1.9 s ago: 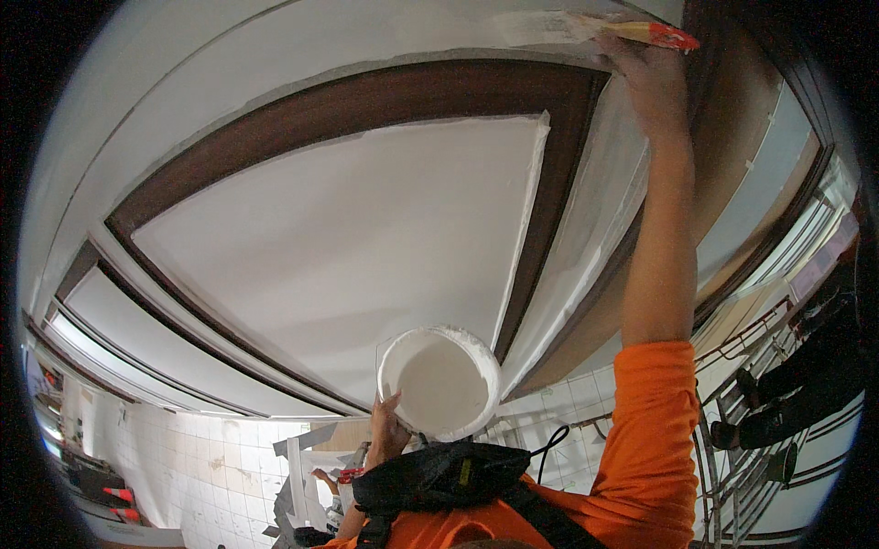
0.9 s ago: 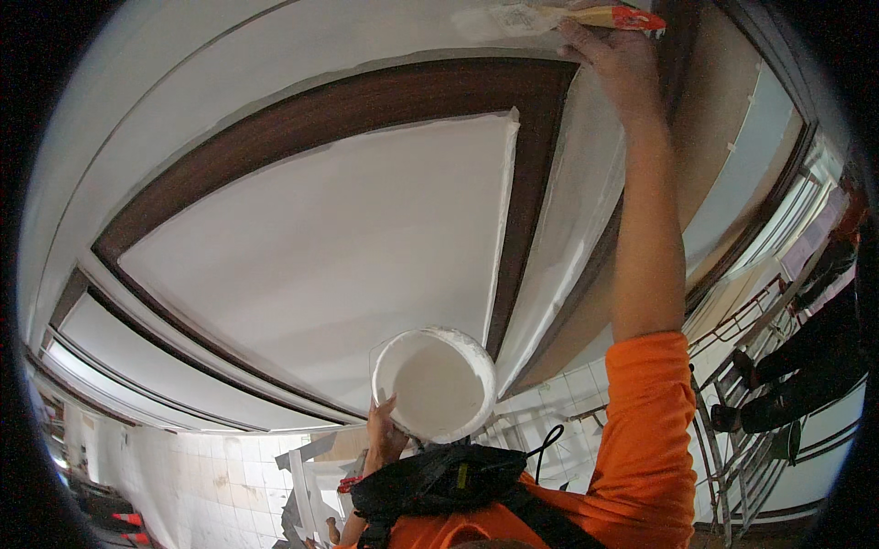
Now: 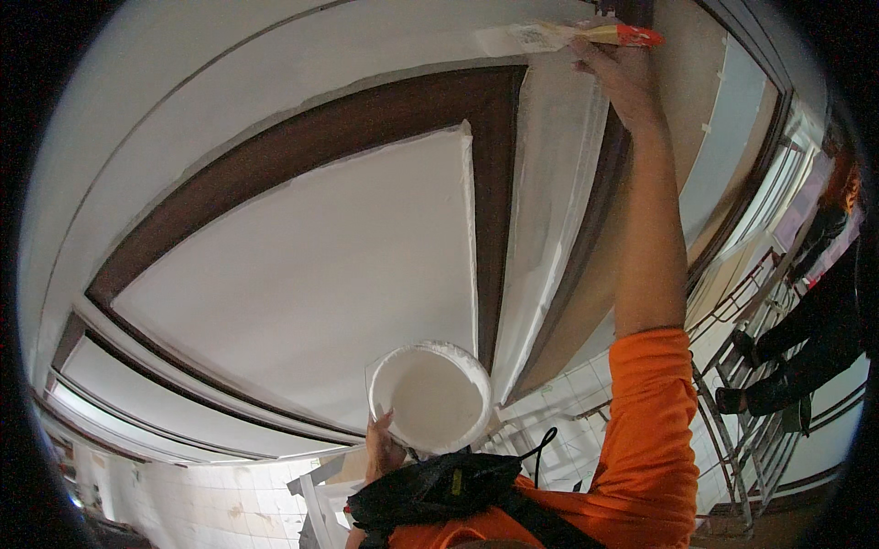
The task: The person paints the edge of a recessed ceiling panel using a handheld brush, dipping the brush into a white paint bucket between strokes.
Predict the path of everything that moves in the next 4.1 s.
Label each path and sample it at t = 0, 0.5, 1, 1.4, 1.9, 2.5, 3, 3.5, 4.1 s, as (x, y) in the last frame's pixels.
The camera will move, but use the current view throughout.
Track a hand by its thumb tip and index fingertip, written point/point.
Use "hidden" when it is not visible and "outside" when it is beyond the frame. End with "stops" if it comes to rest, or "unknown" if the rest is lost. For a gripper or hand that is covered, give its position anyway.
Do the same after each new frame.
paintbrush with red-tipped wooden handle: (574, 34) (545, 27) (586, 27) (599, 29) (612, 25) (435, 42) (473, 43) (486, 47) (542, 51)
right hand: (575, 40)/(577, 28) (549, 35)/(555, 32) (591, 33)/(591, 23) (598, 34)/(598, 25) (610, 30)/(612, 19) (427, 50)/(442, 38) (461, 51)/(478, 39) (476, 52)/(489, 43) (545, 55)/(556, 52)

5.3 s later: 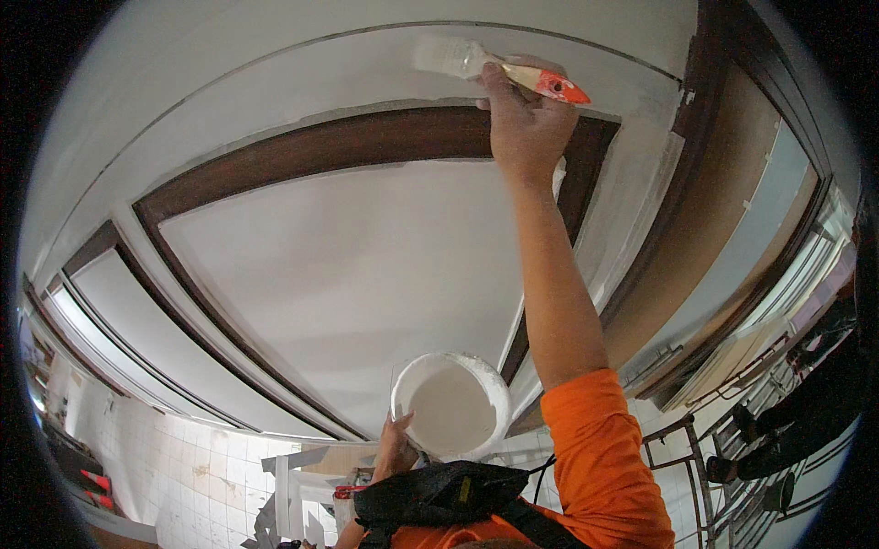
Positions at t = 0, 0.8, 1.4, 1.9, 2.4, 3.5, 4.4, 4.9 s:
paintbrush with red-tipped wooden handle: (500, 69) (609, 95) (587, 85) (683, 113) (603, 104) (558, 77) (522, 91) (318, 124)
right hand: (490, 70)/(503, 65) (596, 86)/(601, 90) (580, 86)/(587, 84) (679, 111)/(689, 111) (582, 104)/(593, 89) (558, 88)/(555, 70) (511, 99)/(512, 83) (324, 138)/(307, 116)

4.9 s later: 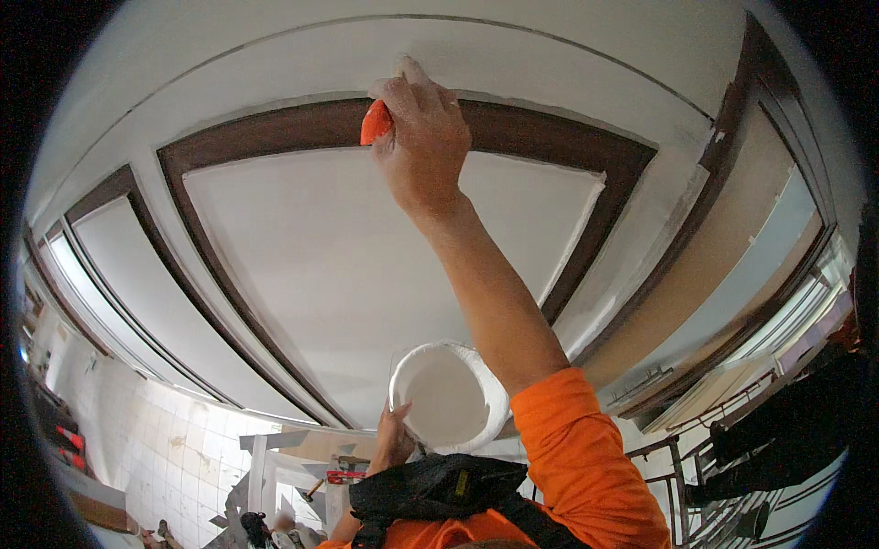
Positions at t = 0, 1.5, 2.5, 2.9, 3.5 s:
paintbrush with red-tipped wooden handle: (390, 99) (539, 415) (408, 141) (402, 83) (460, 93)
white paint bucket: (449, 397) (455, 403) (336, 453) (333, 459) (340, 463)
left hand: (410, 401)/(406, 387) (421, 409)/(416, 387) (313, 481)/(305, 464) (309, 489)/(306, 474) (305, 482)/(299, 474)
right hand: (391, 115)/(382, 88) (551, 417)/(553, 412) (405, 154)/(411, 143) (393, 83)/(403, 84) (444, 94)/(454, 87)

